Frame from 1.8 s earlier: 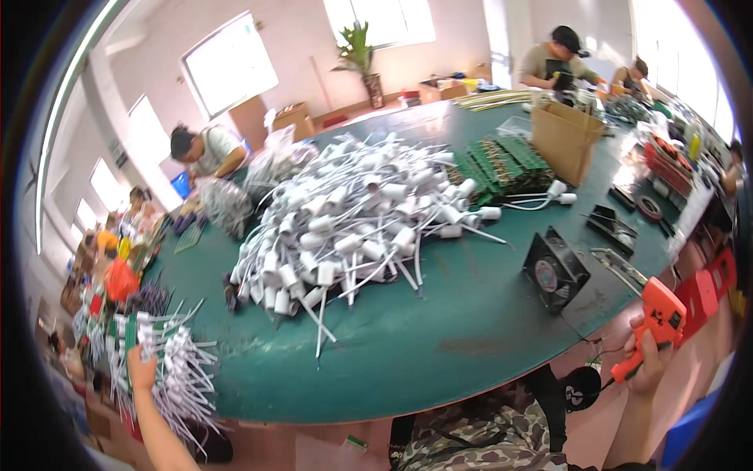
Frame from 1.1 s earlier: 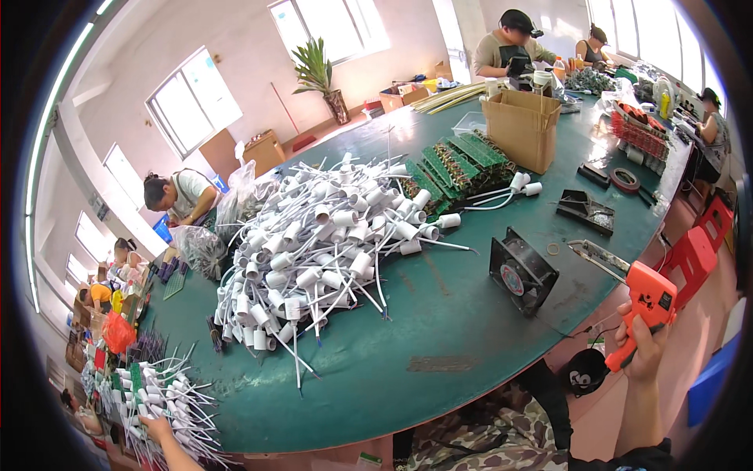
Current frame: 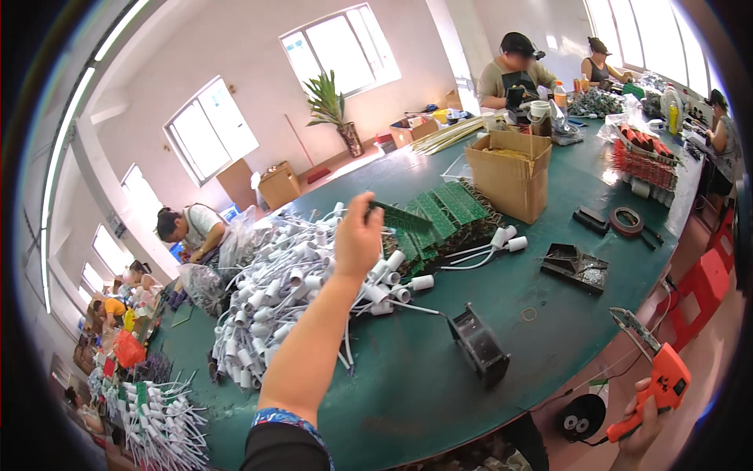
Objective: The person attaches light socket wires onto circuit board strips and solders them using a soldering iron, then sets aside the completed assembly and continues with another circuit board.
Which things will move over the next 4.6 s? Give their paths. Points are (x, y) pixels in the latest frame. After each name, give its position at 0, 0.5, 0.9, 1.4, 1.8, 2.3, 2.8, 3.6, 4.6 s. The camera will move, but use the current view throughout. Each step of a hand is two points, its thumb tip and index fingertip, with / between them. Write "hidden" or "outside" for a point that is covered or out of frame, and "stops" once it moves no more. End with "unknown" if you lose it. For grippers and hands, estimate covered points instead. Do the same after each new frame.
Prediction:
orange soldering gun: (668, 377) (654, 398) (653, 409) (639, 401) (603, 409) (566, 414) (505, 411) (464, 395) (464, 397)
green circuit board strip: (401, 217) (395, 380) (384, 385) (405, 401) (414, 411) stops
white light socket with wire: hidden hidden hidden hidden hidden (346, 363) (367, 387) (372, 374) hidden
left hand: (380, 215)/(374, 201) (365, 337)/(371, 326) (368, 425)/(371, 401) (414, 434)/(416, 399) (376, 365)/(362, 339) (348, 374)/(351, 348) (379, 389)/(378, 379) (381, 381)/(378, 374) unknown
right hand: (653, 397)/(654, 380) (635, 426)/(640, 396) (633, 439)/(639, 408) (621, 429)/(621, 405) (585, 440)/(587, 409) (549, 445)/(551, 412) (491, 441)/(491, 411) (454, 424)/(452, 396) (453, 425)/(453, 406)

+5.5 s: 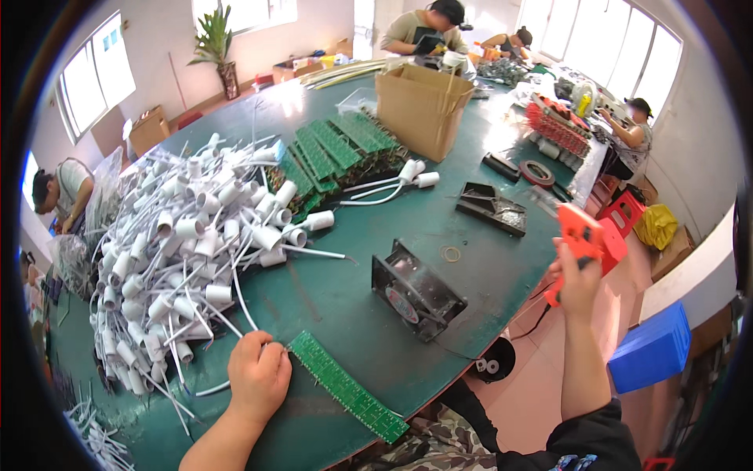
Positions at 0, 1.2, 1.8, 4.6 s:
orange soldering gun: (579, 233) (409, 355) stops
left hand: (282, 353)/(276, 350) (295, 354)/(291, 348) stops
right hand: (560, 244)/(561, 236) (408, 389)/(393, 356) stops

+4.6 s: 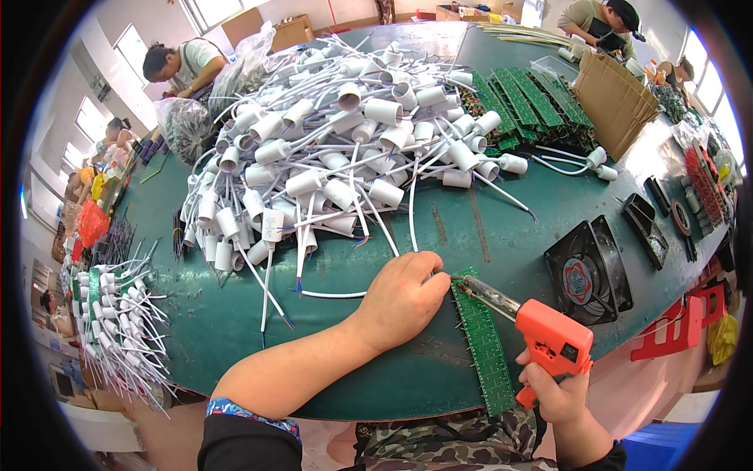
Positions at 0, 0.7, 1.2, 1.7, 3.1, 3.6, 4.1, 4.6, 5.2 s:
orange soldering gun: (553, 337) (584, 342) (594, 336) (588, 338) (611, 369) (610, 365) (618, 361) (593, 361) (564, 349)
white light socket with wire: hidden hidden hidden hidden hidden (399, 188) (436, 339) (419, 296) (426, 288)
left hand: (437, 290)/(437, 284) (437, 290)/(439, 284) (438, 290)/(438, 284) (442, 286)/(440, 282) (440, 277)/(436, 266) (390, 198)/(398, 178) (440, 341)/(465, 323) (439, 307)/(441, 298) (434, 300)/(443, 289)
right hand: (531, 369)/(534, 337) (561, 376)/(567, 330) (612, 359)/(573, 350) (608, 353)/(571, 337) (598, 398)/(598, 356) (599, 395)/(599, 354) (606, 392)/(605, 351) (578, 393)/(577, 349) (547, 384)/(552, 339)

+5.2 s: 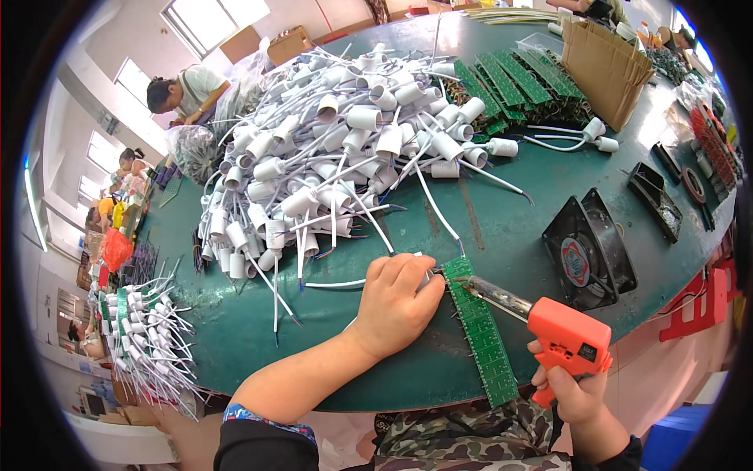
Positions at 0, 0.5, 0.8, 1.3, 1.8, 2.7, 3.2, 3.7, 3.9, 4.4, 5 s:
orange soldering gun: (568, 336) (557, 335) (556, 334) (549, 341) (572, 340) (567, 341) (566, 341) (556, 339) (551, 338) (548, 341) (546, 343)
right hand: (549, 374)/(555, 325) (536, 370)/(543, 333) (538, 369)/(542, 334) (535, 371)/(538, 340) (545, 377)/(556, 338) (548, 377)/(557, 330) (546, 378)/(555, 331) (539, 372)/(545, 332) (539, 370)/(542, 333) (535, 371)/(538, 339) (533, 371)/(537, 339)

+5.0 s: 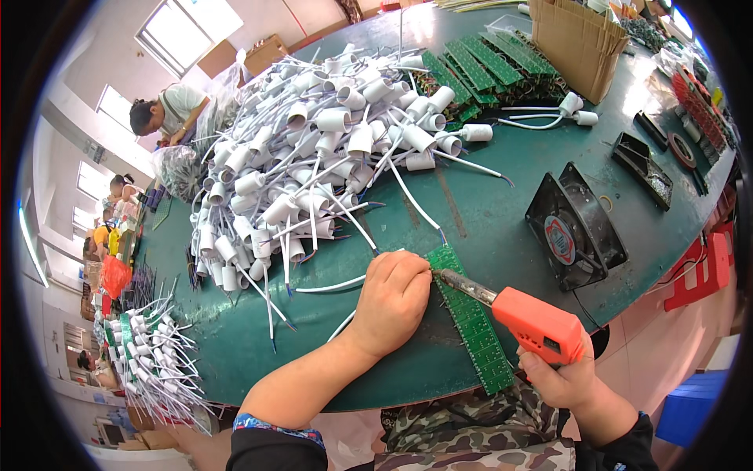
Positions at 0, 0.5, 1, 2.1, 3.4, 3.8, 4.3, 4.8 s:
orange soldering gun: (538, 326) (565, 320) (576, 328) (609, 334) (605, 347) (598, 346) (590, 346) (584, 343)
white light socket with wire: (409, 279) (409, 277) (406, 278) (404, 259) stops
white light socket with wire: hidden hidden hidden hidden (378, 297) (404, 309) (412, 300) (416, 300)
left hand: (424, 283)/(427, 277) (426, 281)/(428, 277) (425, 281)/(427, 276) (397, 201)/(408, 184) (380, 323)/(377, 288) (404, 316)/(414, 299) (430, 309)/(429, 302) (429, 305)/(427, 299)
right hand: (527, 356)/(528, 322) (545, 359)/(551, 316) (556, 365)/(561, 323) (590, 367)/(597, 325) (582, 385)/(581, 344) (576, 386)/(580, 339) (566, 382)/(573, 341) (561, 382)/(566, 338)

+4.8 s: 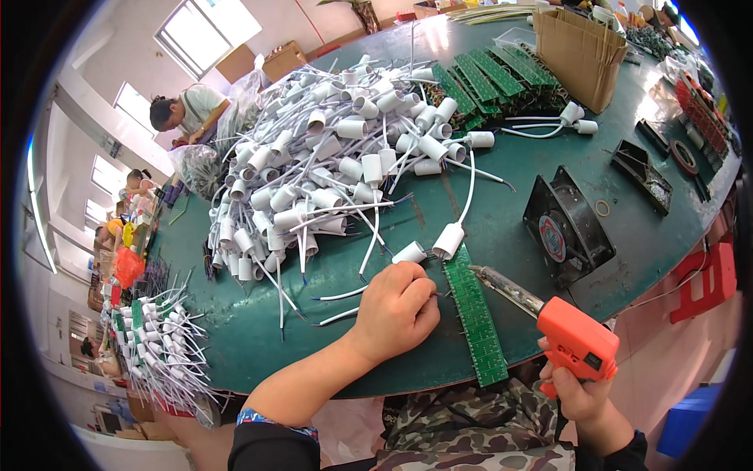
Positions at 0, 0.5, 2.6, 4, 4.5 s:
orange soldering gun: (576, 338) (573, 332) (546, 332) (568, 331) (567, 330)
white light socket with wire: (419, 293) (420, 280) hidden (427, 279) (424, 281)
right hand: (554, 376)/(559, 333) (553, 372)/(559, 326) (534, 359)/(535, 335) (547, 365)/(553, 330) (546, 364)/(553, 328)

